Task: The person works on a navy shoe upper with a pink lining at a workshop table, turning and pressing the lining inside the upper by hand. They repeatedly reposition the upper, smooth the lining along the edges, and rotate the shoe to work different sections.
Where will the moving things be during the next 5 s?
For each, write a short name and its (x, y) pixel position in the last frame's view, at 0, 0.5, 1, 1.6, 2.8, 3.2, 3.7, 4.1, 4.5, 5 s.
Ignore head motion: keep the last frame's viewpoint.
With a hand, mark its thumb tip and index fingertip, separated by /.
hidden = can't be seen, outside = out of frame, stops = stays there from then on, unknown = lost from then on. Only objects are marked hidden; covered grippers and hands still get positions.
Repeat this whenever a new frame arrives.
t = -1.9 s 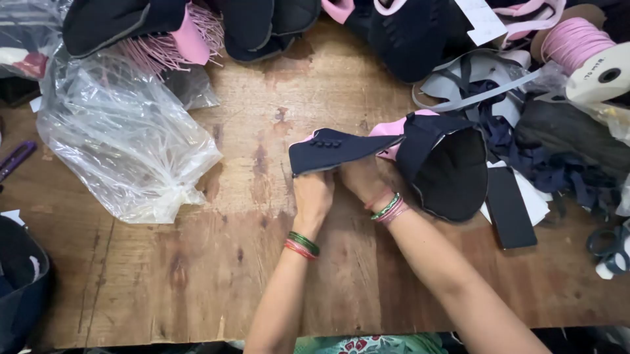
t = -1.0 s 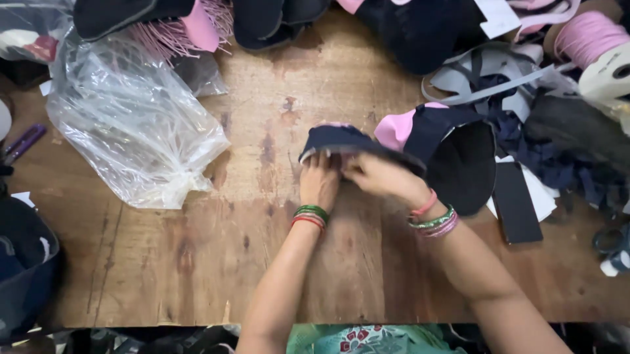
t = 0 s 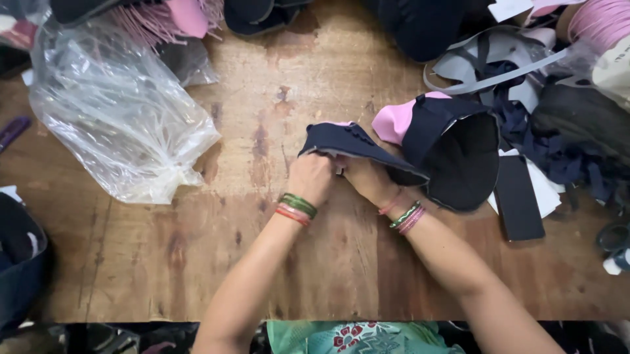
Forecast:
navy shoe upper with pink lining: (352, 147) (349, 168) (348, 153) (337, 163) (358, 156) (363, 162) (363, 158) (365, 156) (309, 182) (308, 166)
left hand: (331, 165)/(335, 166) (337, 203)/(330, 183) (344, 205)/(330, 175) (332, 214)/(327, 189) (341, 168)/(343, 157) (340, 175)/(345, 161) (355, 194)/(345, 163) (353, 202)/(345, 175) (280, 190)/(274, 167) (340, 176)/(341, 169)
right hand: (341, 161)/(336, 154) (342, 202)/(338, 166) (356, 186)/(341, 169) (303, 168)/(295, 152) (363, 183)/(352, 162) (363, 175)/(358, 164) (369, 185)/(356, 164) (370, 181)/(356, 163) (320, 213)/(313, 192) (329, 212)/(331, 205)

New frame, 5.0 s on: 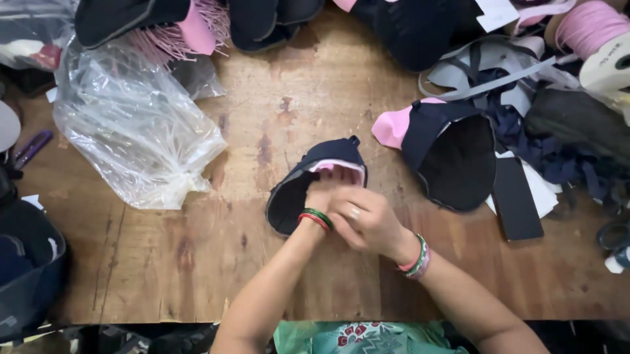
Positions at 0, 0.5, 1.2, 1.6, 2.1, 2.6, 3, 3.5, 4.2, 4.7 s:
navy shoe upper with pink lining: (313, 175) (331, 170) (333, 167) (331, 163) (328, 153) (333, 156) (330, 158) (321, 163) (322, 169) (304, 173)
left hand: (344, 184)/(345, 178) (347, 191)/(349, 181) (354, 173)/(355, 164) (349, 172)/(350, 163) (344, 169)/(348, 161) (343, 180)/(346, 165) (347, 177)/(348, 173) (322, 173)/(334, 158) (360, 152)/(352, 126) (335, 221)/(330, 206)
right hand: (332, 216)/(335, 209) (354, 202)/(354, 170) (363, 181)/(353, 168) (368, 179)/(360, 167) (365, 174)/(359, 159) (355, 178)/(342, 154) (343, 184)/(339, 164) (336, 201)/(325, 172) (328, 230)/(338, 191) (321, 175)/(313, 159)

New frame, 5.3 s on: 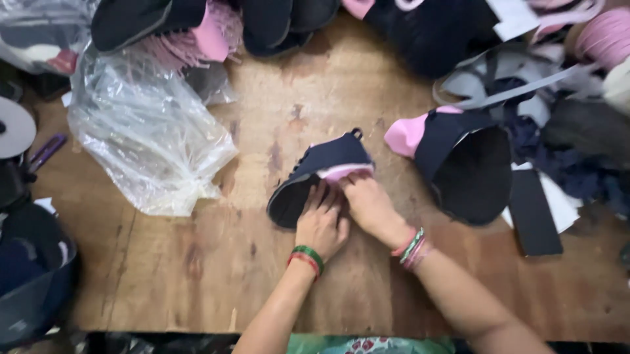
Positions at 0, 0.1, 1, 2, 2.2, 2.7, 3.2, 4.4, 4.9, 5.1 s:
navy shoe upper with pink lining: (317, 171) (314, 174) (379, 211) (398, 177) (397, 167) (379, 175) (346, 213) hidden hidden hidden
navy shoe upper with pink lining: (459, 160) (459, 160) (459, 160) (459, 160) (459, 160) (459, 160) (459, 160) (388, 188) (358, 212) (357, 219)
left hand: (341, 219)/(338, 196) (340, 220)/(339, 198) (387, 228)/(392, 193) (393, 227)/(384, 191) (389, 207)/(379, 176) (383, 239)/(374, 228) (338, 236)/(337, 207) (384, 243)/(391, 211) (359, 259)/(366, 219) (347, 247)/(353, 217)
right hand: (346, 194)/(334, 176) (332, 183)/(328, 174) (394, 224)/(390, 202) (402, 196)/(392, 170) (398, 205)/(385, 186) (344, 178)/(350, 167) (337, 230)/(330, 201) (441, 201)/(458, 213) (410, 247)/(407, 213) (425, 266)/(425, 252)

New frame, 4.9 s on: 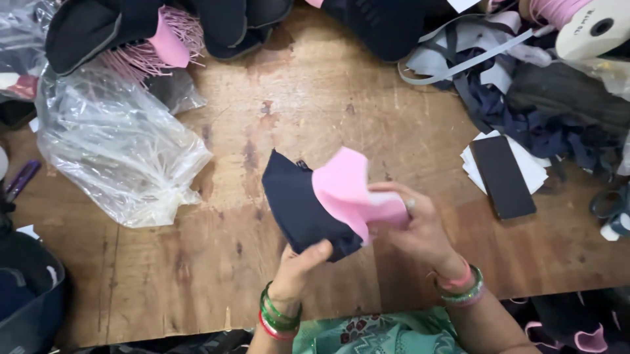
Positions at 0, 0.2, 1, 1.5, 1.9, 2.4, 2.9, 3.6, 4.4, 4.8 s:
navy shoe upper with pink lining: (321, 206) (317, 213) (317, 189) (315, 155) (315, 142) (328, 155) (333, 148) (347, 179) (342, 165) (335, 160)
left hand: (326, 251)/(331, 212) (313, 241)/(318, 212) (342, 214)/(332, 193) (335, 167)/(336, 157) (333, 161)/(333, 161) (329, 167)/(326, 158) (349, 175)/(337, 157) (368, 187)/(352, 162) (347, 168)/(344, 143) (332, 155)/(326, 139)
right hand: (374, 232)/(368, 200) (382, 247)/(380, 234) (344, 203)/(342, 180) (341, 221)/(338, 210) (331, 211)/(328, 192) (339, 215)/(337, 204) (352, 174)/(348, 165) (316, 131)/(322, 125) (327, 165)/(322, 140) (326, 186)/(324, 158)

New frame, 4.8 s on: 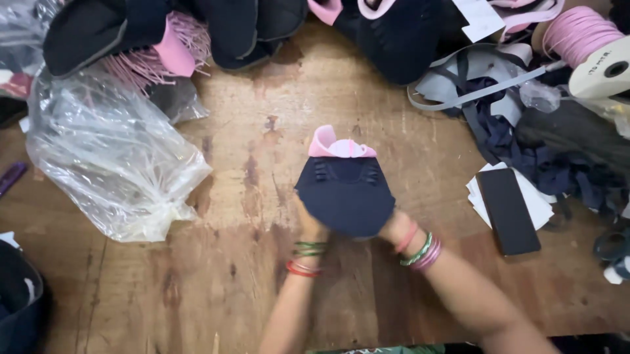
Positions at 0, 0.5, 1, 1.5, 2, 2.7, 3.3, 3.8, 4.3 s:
navy shoe upper with pink lining: (345, 190) (329, 198) (342, 181) (347, 197) (360, 201) (335, 199) (365, 155) (349, 158) (351, 160)
left hand: (342, 185)/(336, 168) (337, 171)/(336, 168) (336, 199)/(335, 192) (342, 219)/(338, 201) (338, 241)/(327, 217) (329, 233)/(320, 215) (355, 196)/(351, 183) (329, 171)/(333, 161) (342, 193)/(343, 180)
right hand: (330, 212)/(331, 183) (324, 237)/(318, 207) (311, 265)/(305, 233) (338, 253)/(335, 208) (336, 215)/(328, 194) (311, 218)/(305, 185) (353, 187)/(355, 177) (338, 182)/(340, 172) (366, 192)/(352, 189)

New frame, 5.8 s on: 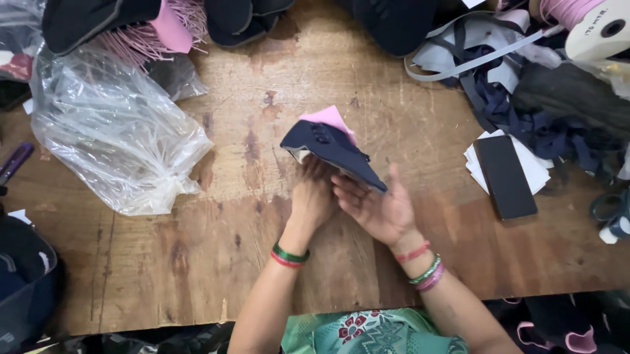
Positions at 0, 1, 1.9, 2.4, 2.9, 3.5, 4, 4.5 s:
navy shoe upper with pink lining: (331, 148) (410, 255) (400, 245) (403, 279) (398, 279) (386, 261) (337, 225) (337, 230)
left hand: (334, 184)/(330, 162) (364, 246)/(347, 234) (371, 249)/(356, 251) (355, 242)/(356, 245) (355, 231)/(348, 231) (342, 229)/(335, 220) (330, 225)/(325, 212) (333, 217)/(327, 207)
right hand: (391, 167)/(349, 168) (408, 201)/(363, 196) (371, 240)/(355, 215) (369, 236)/(354, 217) (386, 273)/(373, 262) (352, 221)/(334, 213) (401, 203)/(388, 196) (342, 221)/(336, 198)

